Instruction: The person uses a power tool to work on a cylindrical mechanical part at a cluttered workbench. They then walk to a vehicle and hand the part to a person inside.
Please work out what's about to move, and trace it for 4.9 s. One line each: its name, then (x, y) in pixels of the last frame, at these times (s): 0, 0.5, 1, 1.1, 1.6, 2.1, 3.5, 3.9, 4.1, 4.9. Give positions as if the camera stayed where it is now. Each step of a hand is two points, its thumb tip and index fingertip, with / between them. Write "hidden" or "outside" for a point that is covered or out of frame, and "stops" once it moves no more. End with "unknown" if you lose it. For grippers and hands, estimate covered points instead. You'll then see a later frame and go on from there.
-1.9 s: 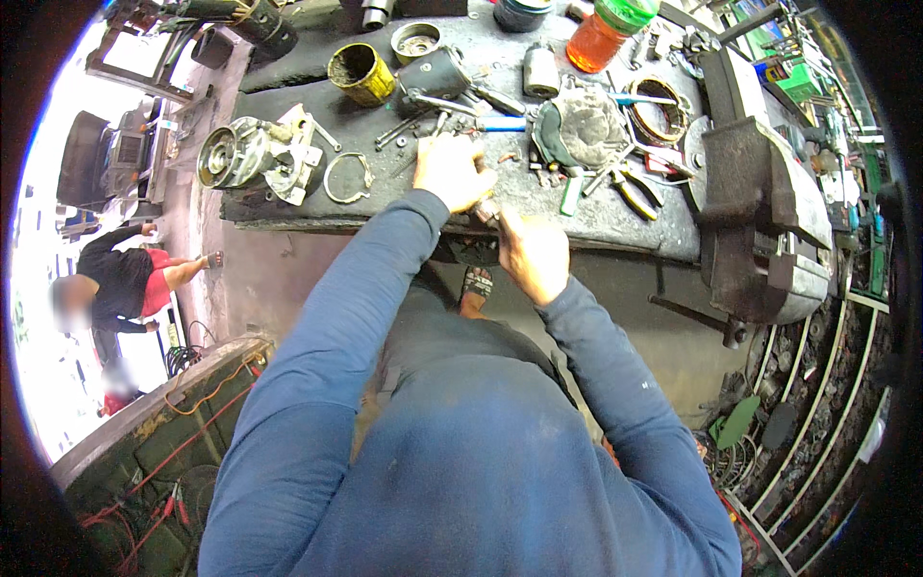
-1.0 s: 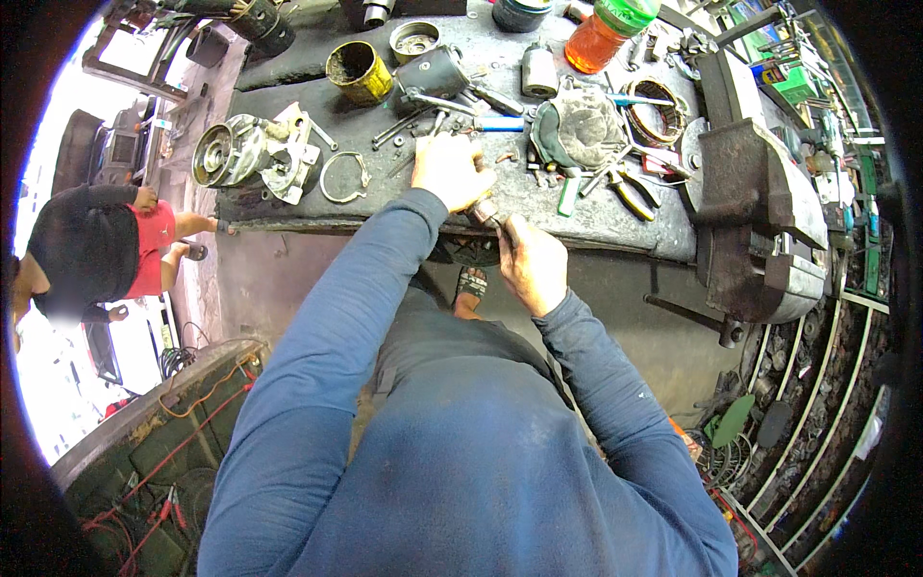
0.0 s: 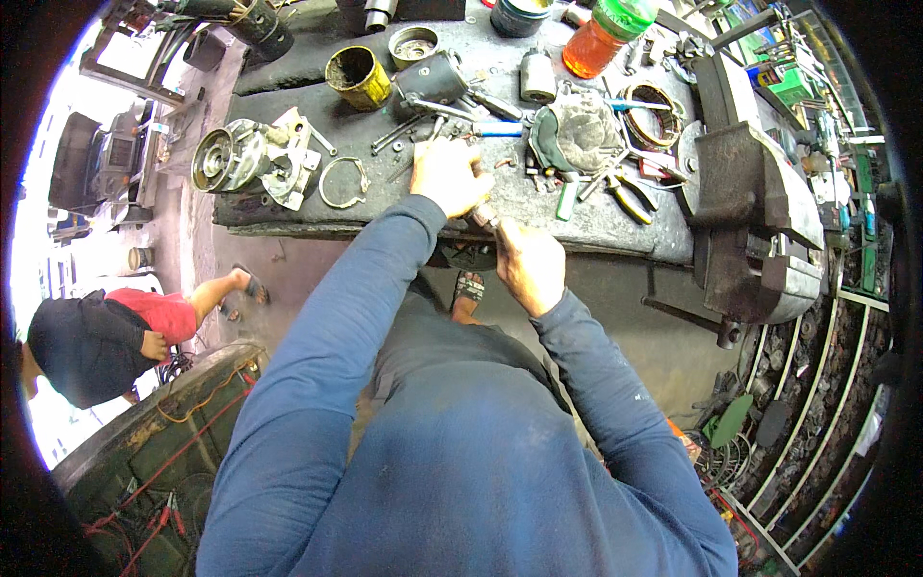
right hand: (497, 230)/(492, 213) (490, 225)/(499, 222) (495, 238)/(502, 237) (496, 237)/(502, 234) stops

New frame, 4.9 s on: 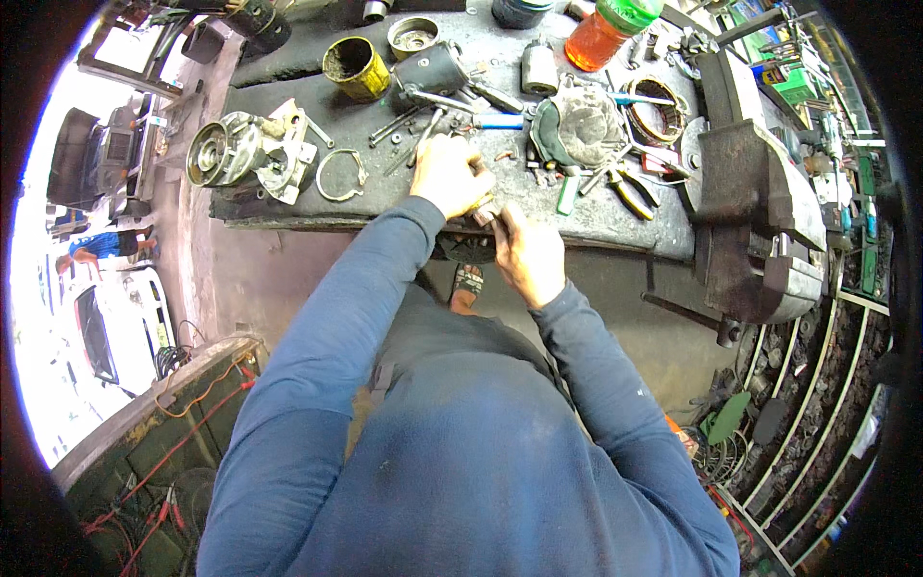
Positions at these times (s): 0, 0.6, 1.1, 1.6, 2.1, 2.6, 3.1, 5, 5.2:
left hand: (487, 176)/(473, 169) (479, 176)/(471, 172) (477, 174)/(469, 170) (482, 177)/(471, 172) (484, 178)/(471, 172) (485, 177)/(473, 172) (479, 176)/(470, 171) (470, 182)/(469, 174) (474, 183)/(467, 175)
right hand: (499, 222)/(505, 225) (498, 227)/(508, 226) (498, 226)/(507, 226) (501, 231)/(509, 232) (499, 236)/(506, 235) (501, 237)/(511, 235) (496, 230)/(505, 231) (496, 238)/(499, 232) (499, 241)/(502, 241)

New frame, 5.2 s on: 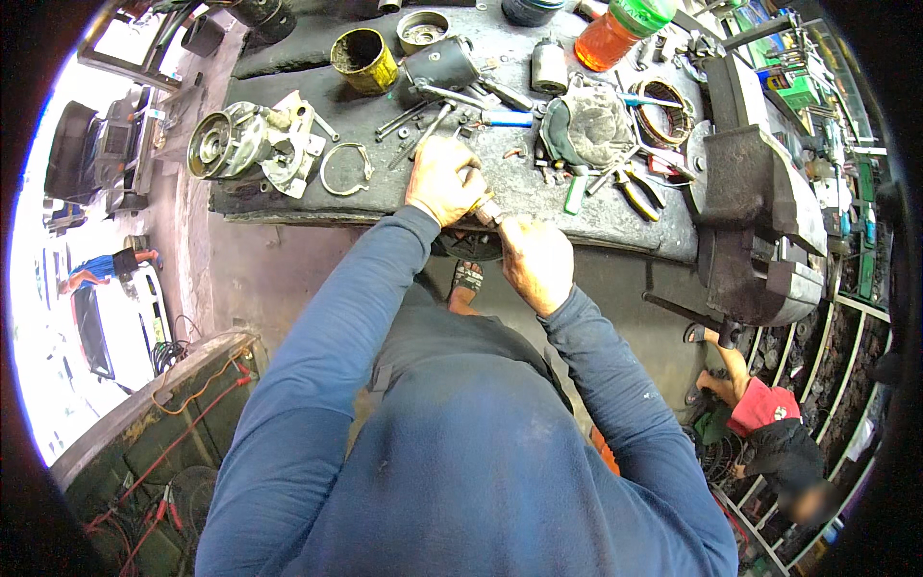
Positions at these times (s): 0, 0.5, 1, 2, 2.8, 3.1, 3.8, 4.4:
cylindrical metal motor armature: (480, 205) (482, 199) (475, 198) (475, 202) (472, 200) (473, 199) (471, 194) (473, 179)
thin dark scraper blade: hidden (502, 220) (496, 214) hidden (494, 211) (493, 210) (548, 211) (567, 313)
left hand: (478, 175)/(471, 167) (472, 168)/(470, 161) (469, 170)/(469, 163) (469, 171)/(467, 164) (469, 170)/(466, 164) (466, 171)/(467, 162) (469, 167)/(469, 158) (461, 203)/(479, 160)
right hand: (504, 234)/(507, 234) (497, 219)/(506, 221) (497, 222)/(506, 219) (500, 231)/(509, 229) (497, 222)/(505, 224) (494, 217)/(501, 217) (544, 219)/(551, 217) (566, 315)/(572, 318)

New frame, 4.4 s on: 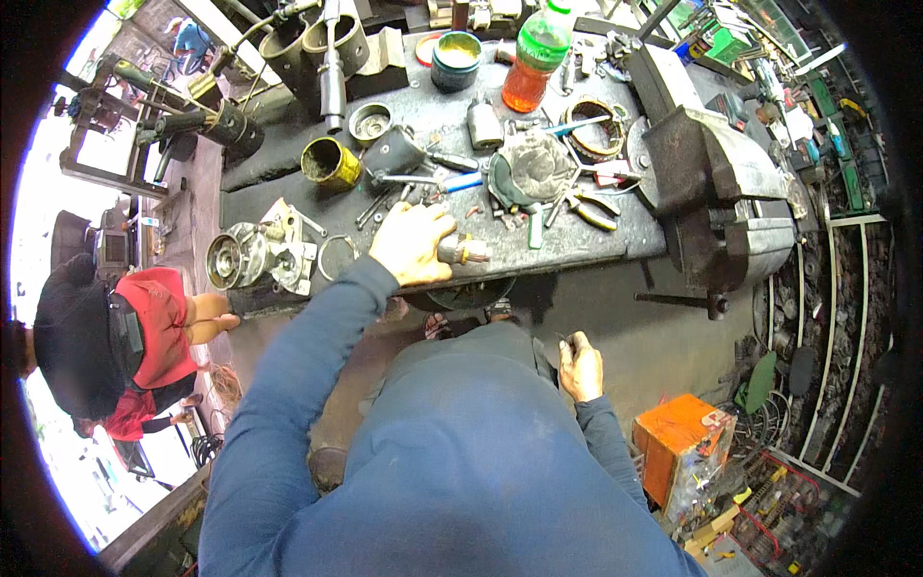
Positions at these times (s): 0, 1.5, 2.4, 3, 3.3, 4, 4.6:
cylindrical metal motor armature: (447, 248) (390, 368) (392, 272) (484, 295) (564, 332) (719, 323) (728, 277)
thin dark scraper blade: (564, 340) (552, 223) (492, 220) (492, 220) (492, 220) hidden hidden
left hand: (442, 270)/(448, 230) (482, 408)/(396, 302) (414, 277)/(404, 257) (505, 315)/(493, 299) (572, 355)/(567, 334) (725, 341)/(718, 330) (741, 286)/(730, 278)
right hand: (564, 341)/(570, 343) (559, 229)/(560, 222) (564, 199)/(568, 189) (599, 325)/(603, 317) (610, 435)/(610, 440) (698, 345)/(698, 346) (701, 174)/(696, 159)

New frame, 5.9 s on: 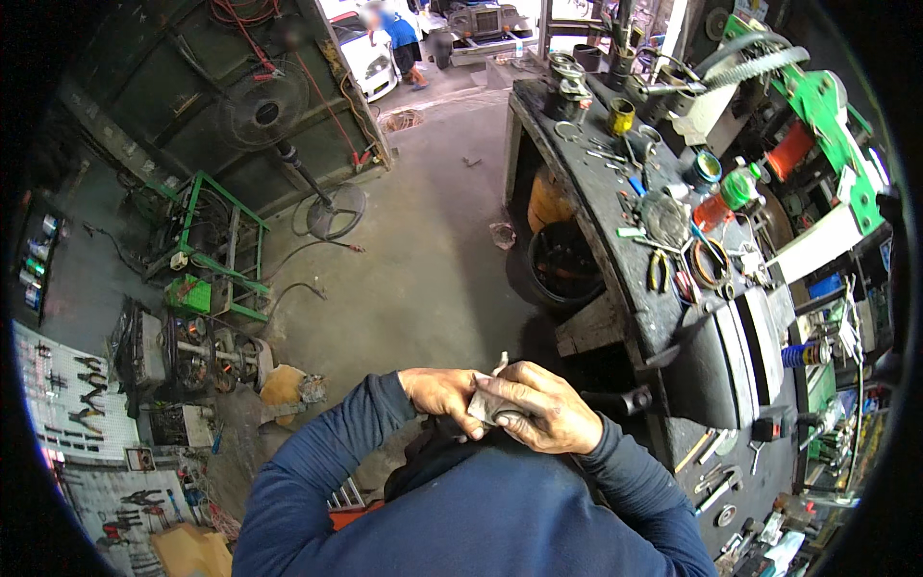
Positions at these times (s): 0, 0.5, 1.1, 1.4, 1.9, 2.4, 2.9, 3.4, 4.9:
cylindrical metal motor armature: (464, 408) (471, 260) (475, 151) (458, 107) (436, 85) (485, 95) (535, 114) (538, 97) (539, 98)
stained off-white rag: (492, 402) (489, 273) (491, 175) (480, 125) (450, 110) (499, 119) (662, 199) (635, 191) (635, 191)
left hand: (479, 439)/(498, 427) (473, 275)/(464, 256) (475, 161)/(471, 153) (450, 119)/(457, 117) (425, 88)/(445, 94) (468, 99)/(490, 105) (526, 120)/(536, 120) (535, 100)/(545, 117) (531, 103)/(543, 99)
right hand: (505, 422)/(487, 384) (470, 228)/(478, 236) (476, 132)/(485, 141) (464, 95)/(468, 94) (444, 76)/(450, 72) (496, 81)/(503, 84) (647, 161)/(674, 168) (556, 99)/(563, 93) (553, 95)/(555, 106)

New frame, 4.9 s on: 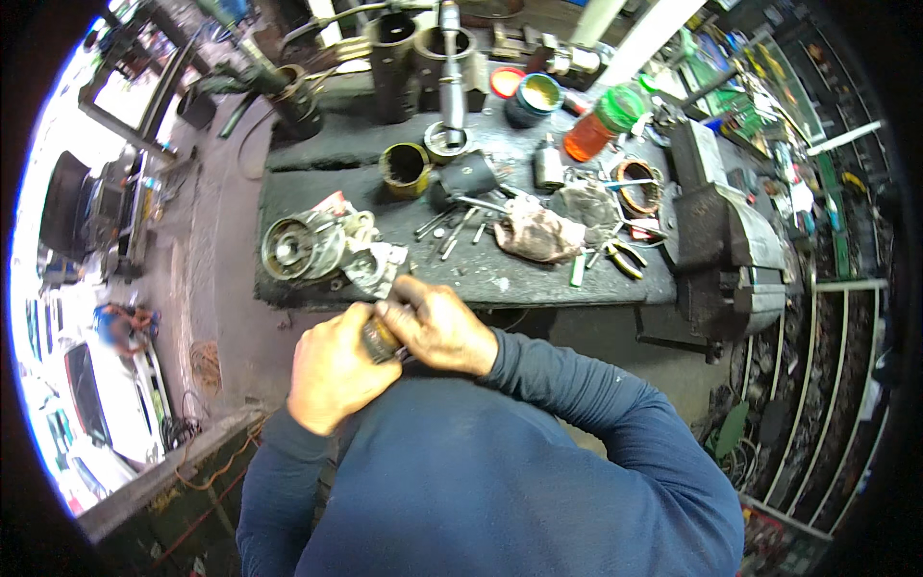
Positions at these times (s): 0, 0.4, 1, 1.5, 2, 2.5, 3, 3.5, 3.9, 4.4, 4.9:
cylindrical metal motor armature: (379, 339) (417, 341) (415, 335) (400, 361) (388, 368) (388, 367) (387, 357) (333, 380) (329, 404) (315, 407) (310, 383)
stained off-white rag: (538, 231) (538, 231) (531, 231) (643, 180) (643, 180) (643, 180) (643, 180) (643, 180) (643, 180) hidden hidden
dirty grey-green cloth: (588, 206) (588, 206) (588, 206) (575, 213) (633, 211) (669, 185) (669, 185) (669, 185) hidden hidden hidden
small strip of sandpaper: hidden hidden hidden hidden hidden hidden (602, 219) (396, 342) (329, 397) (317, 393) (314, 372)
left hand: (393, 360)/(377, 328) (430, 378)/(436, 341) (431, 354)/(410, 330) (418, 373)/(392, 352) (410, 378)/(385, 354) (409, 380)/(386, 353) (411, 372)/(382, 344) (349, 399)/(321, 373) (344, 422)/(318, 401) (331, 426)/(307, 401) (314, 402)/(296, 384)
right hand: (383, 313)/(395, 310) (427, 331)/(441, 323) (568, 241)/(577, 232) (591, 236)/(595, 215) (660, 214)/(666, 200) (613, 221)/(614, 206) (602, 226)/(601, 212) (400, 326)/(396, 325) (324, 387)/(318, 379) (312, 397)/(300, 380) (323, 399)/(311, 380)

